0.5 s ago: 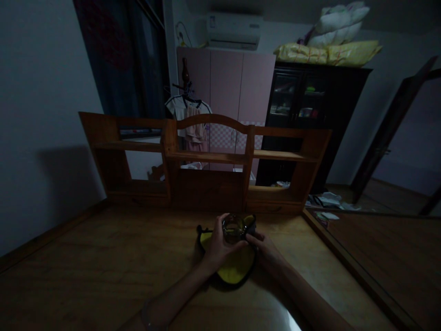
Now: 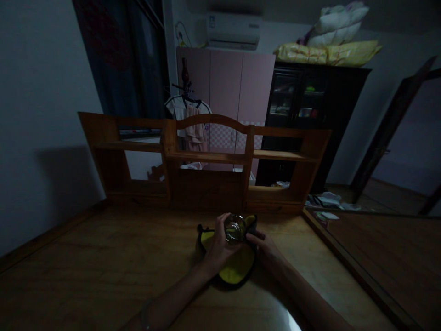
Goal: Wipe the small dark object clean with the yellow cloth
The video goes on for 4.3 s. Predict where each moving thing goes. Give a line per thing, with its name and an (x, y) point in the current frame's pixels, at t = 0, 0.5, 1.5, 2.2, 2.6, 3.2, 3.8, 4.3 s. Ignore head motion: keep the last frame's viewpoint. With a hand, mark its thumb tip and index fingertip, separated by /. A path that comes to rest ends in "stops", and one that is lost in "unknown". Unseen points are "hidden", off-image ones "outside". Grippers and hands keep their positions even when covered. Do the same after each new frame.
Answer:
small dark glass jar: (235, 229) (236, 230) (236, 231) (238, 234) (243, 241) (242, 242) (240, 237) (245, 244)
left hand: (244, 243)/(230, 215) (244, 242)/(233, 216) (244, 242)/(233, 216) (244, 248)/(239, 219) (244, 256)/(252, 229) (245, 255)/(243, 224) (249, 255)/(242, 222) (247, 257)/(252, 228)

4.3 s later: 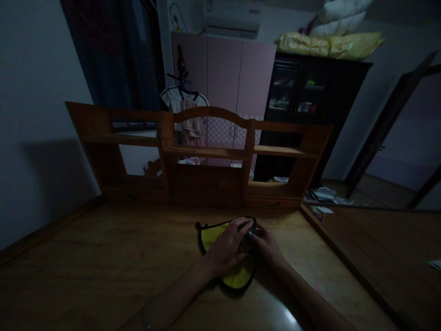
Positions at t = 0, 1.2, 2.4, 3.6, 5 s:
small dark glass jar: (245, 239) (244, 237) (248, 244) (238, 227) (245, 235)
yellow cloth with black trim: (229, 257) (235, 251) (234, 250) (234, 242) hidden
left hand: (248, 252)/(253, 224) (244, 251)/(246, 222) (249, 257)/(256, 227) (246, 238)/(234, 210) (249, 248)/(248, 220)
right hand: (249, 235)/(246, 223) (250, 230)/(248, 224) (252, 233)/(247, 227) (261, 226)/(254, 227) unknown

